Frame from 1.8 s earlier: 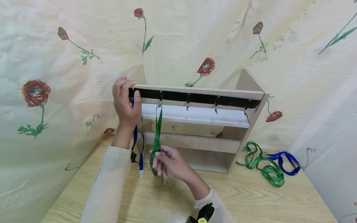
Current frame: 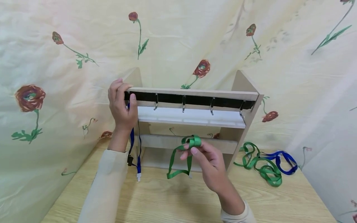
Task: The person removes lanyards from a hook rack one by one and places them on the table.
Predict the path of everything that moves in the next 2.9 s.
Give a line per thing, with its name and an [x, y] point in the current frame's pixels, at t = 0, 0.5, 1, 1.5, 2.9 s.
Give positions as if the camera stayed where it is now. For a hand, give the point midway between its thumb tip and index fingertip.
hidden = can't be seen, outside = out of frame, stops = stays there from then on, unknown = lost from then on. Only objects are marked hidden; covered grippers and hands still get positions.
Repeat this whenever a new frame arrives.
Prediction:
green lanyard: [187, 151] [213, 153] [242, 154] [257, 152] [299, 158]
right hand: [195, 149] [220, 149] [254, 147] [275, 145] [312, 144]

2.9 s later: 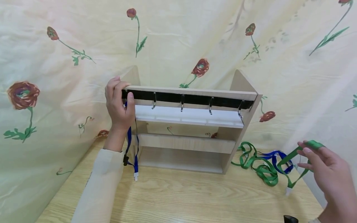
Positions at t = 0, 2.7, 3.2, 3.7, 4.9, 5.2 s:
green lanyard: [296, 158] [290, 183] stops
right hand: [308, 144] [306, 167] [310, 152] [292, 145] [216, 159] [195, 164]

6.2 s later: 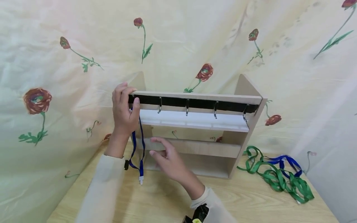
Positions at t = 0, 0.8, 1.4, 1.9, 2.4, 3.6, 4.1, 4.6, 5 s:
blue lanyard: [138, 147] [138, 147] [135, 145] [137, 146] [137, 146] [162, 165] [186, 168] [233, 162] [252, 168]
right hand: [156, 145] [143, 144] [141, 146] [143, 138] [139, 141] [163, 149] [191, 149] [241, 144] [263, 146]

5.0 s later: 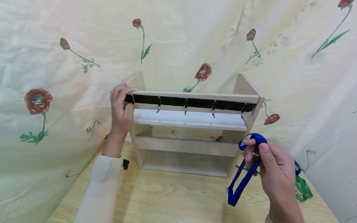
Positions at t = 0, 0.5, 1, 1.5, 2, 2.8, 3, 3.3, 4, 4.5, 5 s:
blue lanyard: [248, 166] [263, 168] [271, 167] [274, 163] [268, 167] [256, 176] [250, 177] [250, 178] stops
right hand: [260, 144] [267, 145] [281, 142] [281, 140] [279, 144] [271, 159] [269, 160] [269, 163] [269, 174] [269, 173] [269, 170]

